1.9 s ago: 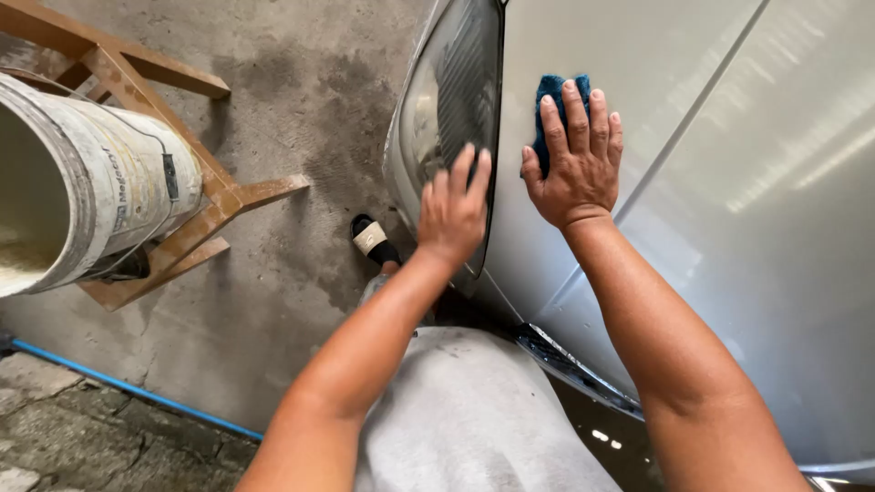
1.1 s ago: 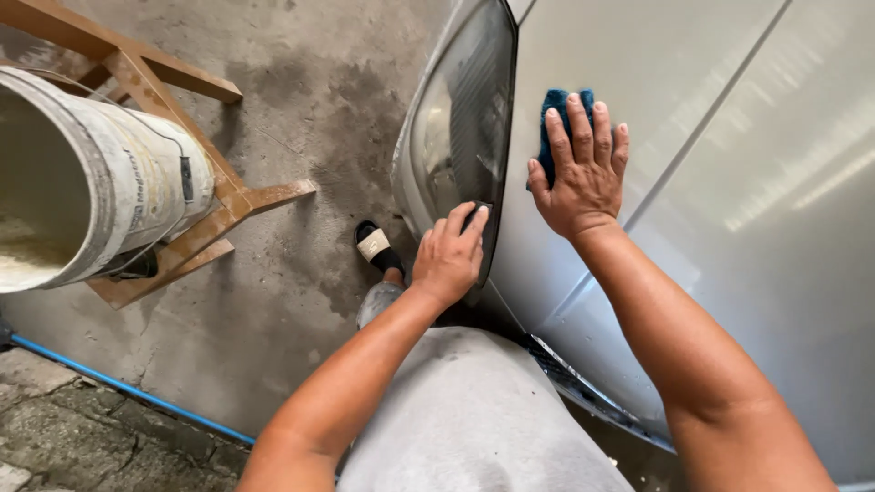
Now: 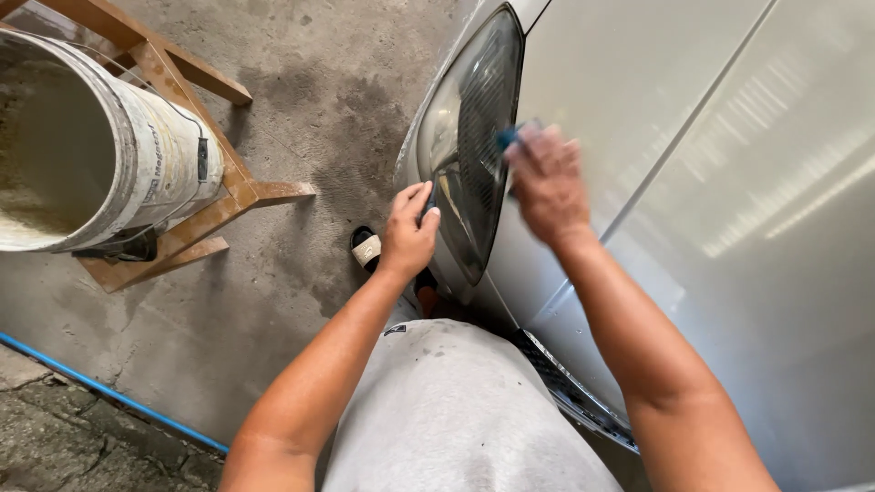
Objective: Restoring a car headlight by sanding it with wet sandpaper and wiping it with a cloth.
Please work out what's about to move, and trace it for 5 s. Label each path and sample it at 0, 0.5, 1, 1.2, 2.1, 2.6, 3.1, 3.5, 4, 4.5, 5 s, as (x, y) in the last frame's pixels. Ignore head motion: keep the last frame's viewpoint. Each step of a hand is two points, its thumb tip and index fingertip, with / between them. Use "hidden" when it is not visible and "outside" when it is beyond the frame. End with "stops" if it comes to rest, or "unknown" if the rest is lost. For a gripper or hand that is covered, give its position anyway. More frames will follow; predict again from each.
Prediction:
blue cloth: (517, 145) (569, 97) (572, 92) (570, 92) (569, 95) (570, 95) (569, 95) (571, 95) (570, 95) (476, 56) (435, 215)
dark folded sandpaper: (429, 201) hidden hidden hidden (497, 112) (492, 147) (474, 180) (467, 99) (463, 89) (415, 176) (368, 261)
left hand: (434, 210)/(429, 183) (487, 205)/(490, 168) (495, 139)/(500, 94) (493, 158)/(499, 120) (498, 149)/(503, 111) (493, 181)/(500, 140) (479, 207)/(484, 169) (479, 123)/(480, 84) (472, 111)/(471, 76) (410, 232)/(418, 208) (366, 274)/(368, 247)
right hand: (524, 176)/(511, 148) (544, 122)/(561, 82) (544, 123)/(561, 82) (544, 121)/(562, 81) (543, 123)/(559, 84) (543, 125)/(560, 86) (543, 125)/(559, 86) (543, 125)/(559, 84) (544, 126)/(562, 86) (453, 100)/(454, 57) (451, 251)/(441, 237)

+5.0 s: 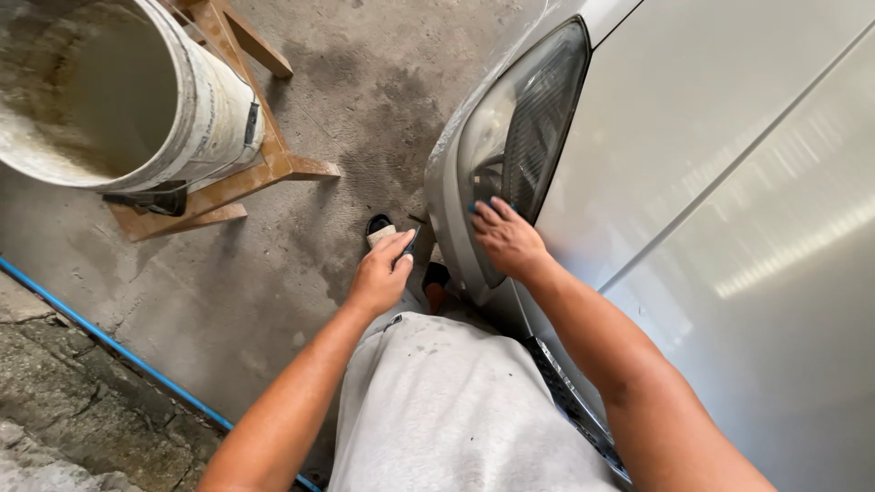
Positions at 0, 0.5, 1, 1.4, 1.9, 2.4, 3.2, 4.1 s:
blue cloth: (477, 210) (506, 257) (498, 247) (492, 257) (537, 181) (547, 79) (588, 110) (598, 104)
dark folded sandpaper: (410, 245) (414, 235) (375, 226) (374, 229) (377, 233) (379, 260) (448, 195) (497, 198)
left hand: (407, 257)/(412, 231) (412, 244)/(422, 217) (379, 224)/(394, 199) (374, 224)/(392, 203) (378, 229)/(391, 208) (379, 261)/(384, 241) (450, 201)/(449, 180) (502, 215)/(504, 184)
right hand: (488, 248)/(480, 233) (515, 232)/(506, 227) (505, 242)/(514, 223) (517, 252)/(524, 232) (570, 174)/(584, 140) (491, 106)/(504, 64) (555, 130)/(578, 85) (559, 120)/(585, 78)

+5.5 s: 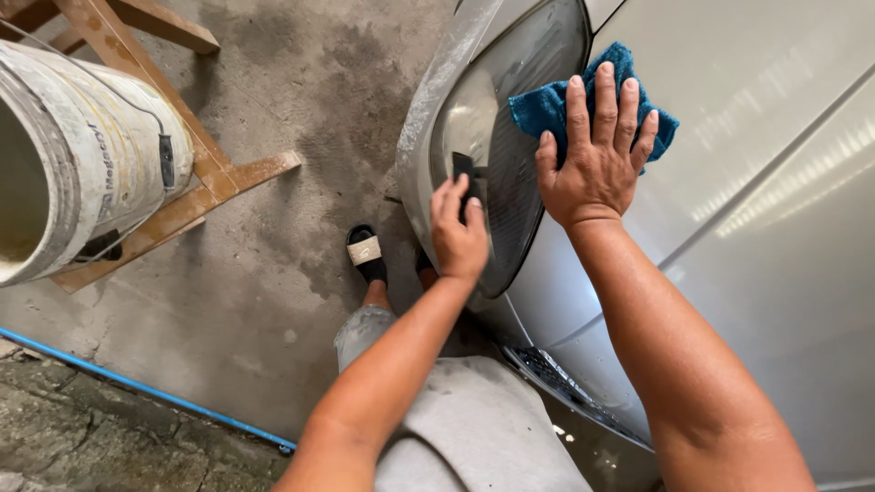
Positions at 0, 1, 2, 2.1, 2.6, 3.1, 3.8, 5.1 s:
dark folded sandpaper: (465, 178) (475, 129) (480, 122) (489, 129) (476, 124) (460, 101) (495, 76) (435, 165)
left hand: (468, 202)/(459, 175) (479, 157)/(479, 132) (483, 153)/(481, 127) (486, 161)/(491, 136) (469, 158)/(473, 131) (455, 121)/(459, 101) (477, 100)/(483, 76) (437, 174)/(432, 159)

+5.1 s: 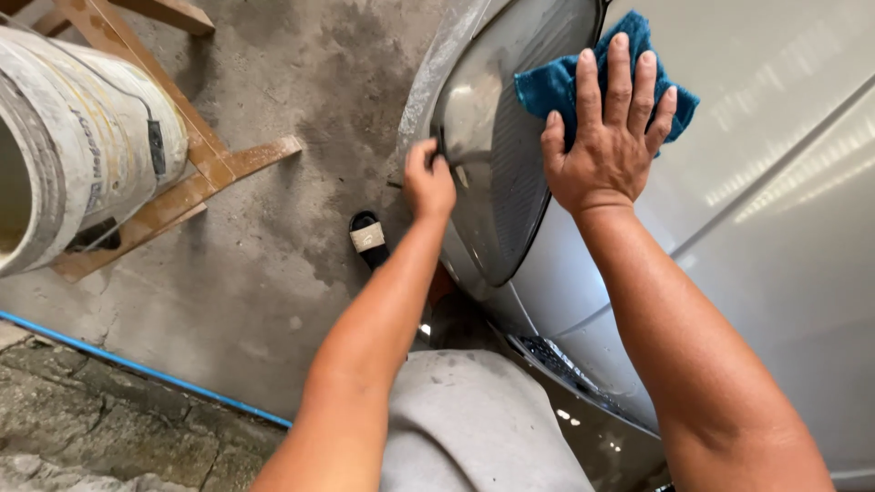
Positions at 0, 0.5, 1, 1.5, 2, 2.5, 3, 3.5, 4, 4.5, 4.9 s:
blue cloth: (607, 85) (608, 78) (611, 69) (609, 73) (612, 69) (613, 73) (611, 76) (559, 54) (484, 189) (498, 142) (468, 239)
dark folded sandpaper: (437, 148) (479, 173) (445, 154) (453, 145) (435, 143) (437, 165) (438, 174) (468, 246) (334, 296) (383, 299) (351, 317)
left hand: (439, 158)/(434, 141) (483, 200)/(480, 179) (451, 170)/(444, 157) (460, 170)/(455, 151) (439, 155)/(432, 143) (442, 184)/(436, 169) (442, 190)/(435, 176) (467, 261)/(466, 240) (336, 306)/(328, 288) (383, 299)/(381, 277) (352, 319)/(352, 296)
right hand: (553, 118)/(586, 56) (553, 114)/(587, 50) (555, 113)/(587, 51) (554, 117)/(586, 53) (551, 114)/(586, 50) (554, 119)/(586, 55) (554, 118)/(585, 56) (491, 131)/(496, 66) (464, 262)/(457, 239) (465, 232)/(447, 198) (471, 304)/(457, 286)

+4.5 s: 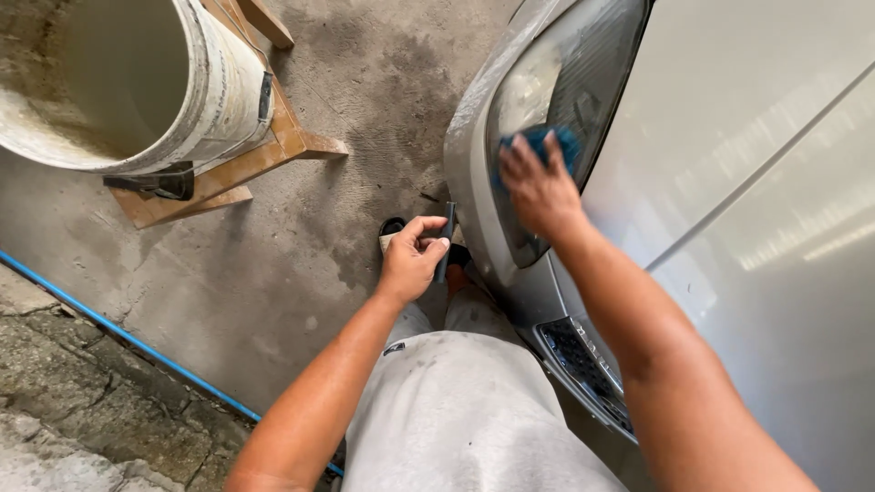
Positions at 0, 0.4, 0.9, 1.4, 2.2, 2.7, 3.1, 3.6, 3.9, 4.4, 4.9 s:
blue cloth: (537, 153) (503, 239) (510, 211) (413, 186) (193, 63) (193, 63) (179, 57) (201, 90) (115, 30) (179, 50) (204, 55)
dark folded sandpaper: (446, 242) (420, 248) (411, 243) (279, 257) (44, 212) (16, 131) outside outside outside outside outside
left hand: (446, 240)/(446, 223) (421, 248)/(423, 230) (413, 242)/(416, 220) (274, 255)/(276, 234) (30, 213)/(29, 197) (4, 134)/(6, 120) outside outside outside outside outside
right hand: (518, 199)/(505, 169) (518, 264)/(506, 249) (509, 223)/(499, 216) (327, 259)/(326, 204) (113, 69)/(103, 27) (109, 91)/(88, 55) (119, 91)/(84, 52) (62, 65)/(62, 52) outside outside (112, 46)/(113, 30)

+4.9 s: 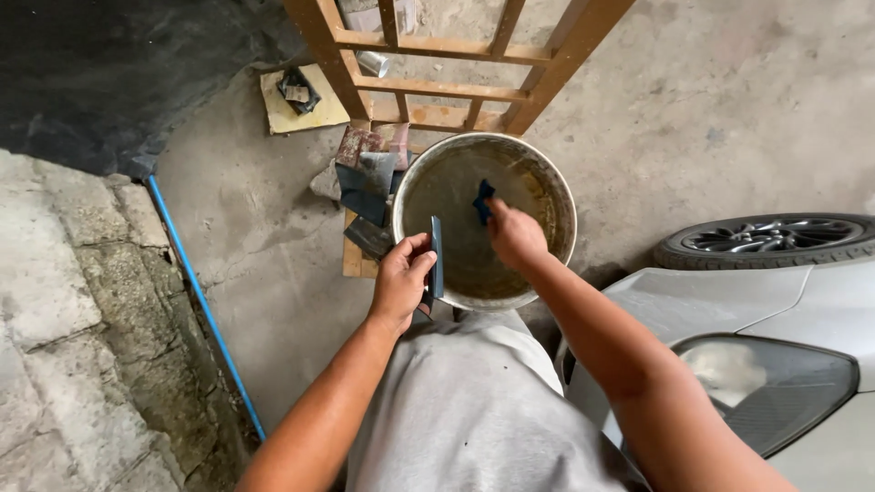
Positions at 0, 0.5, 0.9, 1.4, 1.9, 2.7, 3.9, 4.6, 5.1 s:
blue cloth: (484, 201) (481, 234) (506, 197) (501, 212) (503, 216) (488, 214) (569, 249) (711, 343) (772, 361)
dark folded sandpaper: (436, 257) (436, 258) (495, 254) (479, 239) (480, 227) (470, 236) (634, 301) (790, 408) (784, 437)
left hand: (433, 253)/(437, 239) (431, 253)/(434, 239) (488, 225)/(498, 208) (477, 230)/(488, 214) (481, 227)/(481, 199) (483, 241)/(482, 211) (614, 287)/(611, 274) (810, 388)/(806, 377) (855, 405)/outside
right hand: (490, 222)/(489, 206) (492, 242)/(485, 227) (502, 212)/(499, 188) (521, 189)/(502, 198) (511, 197)/(500, 204) (483, 220)/(479, 203) (645, 285)/(656, 272) (814, 404)/(820, 411) (807, 449)/(805, 460)

